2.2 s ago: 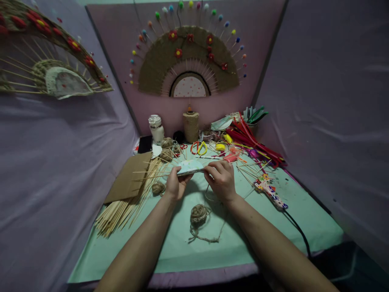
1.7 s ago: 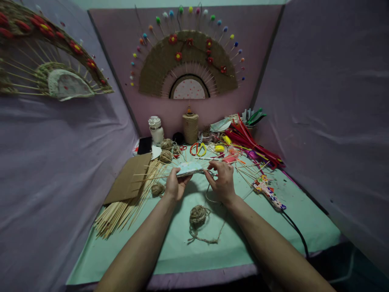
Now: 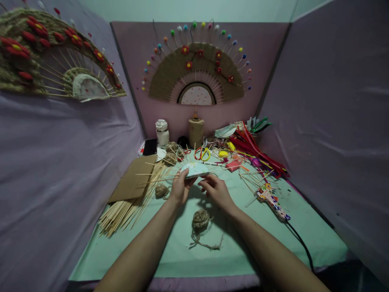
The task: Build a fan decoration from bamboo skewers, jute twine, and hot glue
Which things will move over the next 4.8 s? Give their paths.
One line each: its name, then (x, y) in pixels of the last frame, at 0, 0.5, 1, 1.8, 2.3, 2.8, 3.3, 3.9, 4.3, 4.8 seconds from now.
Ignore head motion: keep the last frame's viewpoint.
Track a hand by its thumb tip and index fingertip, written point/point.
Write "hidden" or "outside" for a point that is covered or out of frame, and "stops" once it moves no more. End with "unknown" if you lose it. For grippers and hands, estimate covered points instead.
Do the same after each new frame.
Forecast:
left hand: (189, 169)/(188, 165) (196, 176)/(192, 171) (193, 174)/(188, 166) (204, 178)/(189, 164) (204, 178)/(189, 163) (205, 178)/(189, 162) (207, 181)/(203, 174) (210, 184)/(205, 174) (207, 183)/(202, 174) (204, 184)/(198, 170)
right hand: (200, 181)/(200, 180) (201, 178)/(205, 177) (211, 169)/(206, 175) (208, 172)/(208, 175) (209, 172)/(210, 175) (206, 173)/(207, 176) (207, 174)/(208, 177) (205, 175)/(204, 175) (206, 175)/(206, 177) (207, 175)/(206, 178)

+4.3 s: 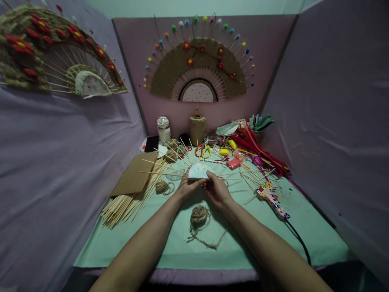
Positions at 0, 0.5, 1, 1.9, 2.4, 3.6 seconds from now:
semicircular fan base with bamboo skewers: (199, 171) (199, 171) (198, 171) (198, 170) (191, 169) (175, 163)
left hand: (206, 179)/(202, 170) (203, 180)/(198, 167) (199, 179)/(193, 164) (200, 168)/(203, 168) (192, 167)/(199, 166) (179, 166)/(176, 160)
right hand: (205, 171)/(206, 173) (206, 171)/(205, 174) (206, 171)/(205, 174) (202, 173)/(200, 174) (199, 176)/(199, 177) (215, 170)/(213, 170)

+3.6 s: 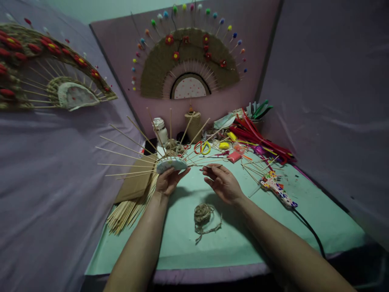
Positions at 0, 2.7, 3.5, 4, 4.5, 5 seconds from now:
semicircular fan base with bamboo skewers: (171, 164) hidden (183, 166) (187, 167) (188, 167) (192, 169)
right hand: (211, 168)/(210, 167) (159, 225)/(156, 207) (201, 171)/(199, 168) (204, 170)/(201, 170) (205, 172)/(203, 164) (204, 174)/(201, 162)

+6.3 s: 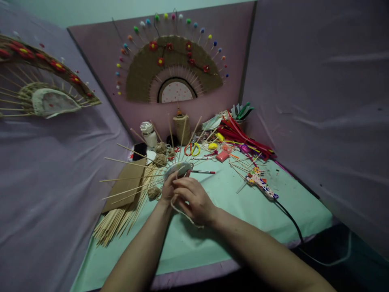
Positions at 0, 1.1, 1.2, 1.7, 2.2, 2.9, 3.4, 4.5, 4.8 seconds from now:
semicircular fan base with bamboo skewers: (179, 170) (165, 165) (165, 166) (166, 165) (169, 166) (171, 166) (180, 170) stops
left hand: (178, 171)/(183, 168) (160, 163)/(165, 160) (161, 163)/(165, 162) (161, 162)/(167, 161) (165, 163)/(169, 162) (170, 165)/(172, 164) (180, 169)/(182, 168) (183, 172)/(182, 168) (183, 171)/(184, 169)
right hand: (179, 198)/(171, 193) (207, 168)/(206, 168) (207, 168)/(208, 170) (199, 178)/(203, 179) (205, 175)/(206, 177) (211, 176)/(215, 180) (197, 176)/(197, 178) stops

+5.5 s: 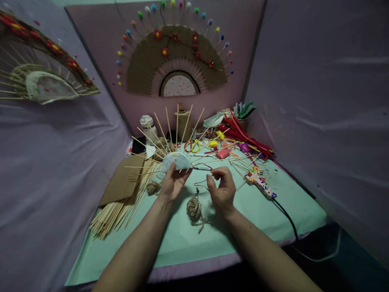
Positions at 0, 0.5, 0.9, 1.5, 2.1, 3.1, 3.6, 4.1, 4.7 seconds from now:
semicircular fan base with bamboo skewers: (177, 161) (177, 161) (176, 161) (175, 160) (172, 159) (179, 169) stops
patterned hot glue gun: (261, 182) (261, 182) (261, 182) (259, 180) hidden (217, 196) (216, 195) (218, 195) (219, 192)
left hand: (176, 161)/(179, 159) (176, 161)/(178, 159) (174, 162)/(176, 158) (176, 160)/(177, 158) (173, 158)/(172, 155) (177, 172)/(176, 166) stops
right hand: (209, 174)/(211, 175) (201, 174)/(200, 177) (208, 169)/(203, 169) (255, 184)/(262, 177) unknown

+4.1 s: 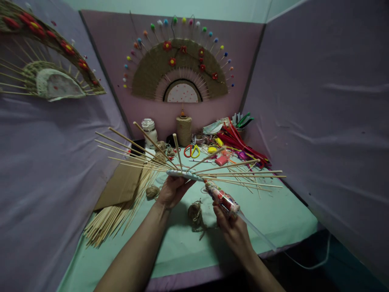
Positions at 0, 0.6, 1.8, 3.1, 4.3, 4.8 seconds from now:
semicircular fan base with bamboo skewers: (184, 174) (183, 172) (185, 174) (190, 177) (173, 161) (176, 162)
patterned hot glue gun: (224, 200) (225, 197) (223, 199) (226, 201) (266, 188) (270, 194)
left hand: (187, 177)/(182, 169) (185, 175)/(181, 170) (186, 178)/(184, 172) (194, 181)/(190, 174) (173, 163)/(170, 159) (177, 164)/(174, 159)
right hand: (216, 205)/(213, 201) (216, 204)/(213, 200) (214, 205)/(213, 201) (217, 206)/(216, 210) (265, 192)/(272, 189) (198, 174)/(206, 164)

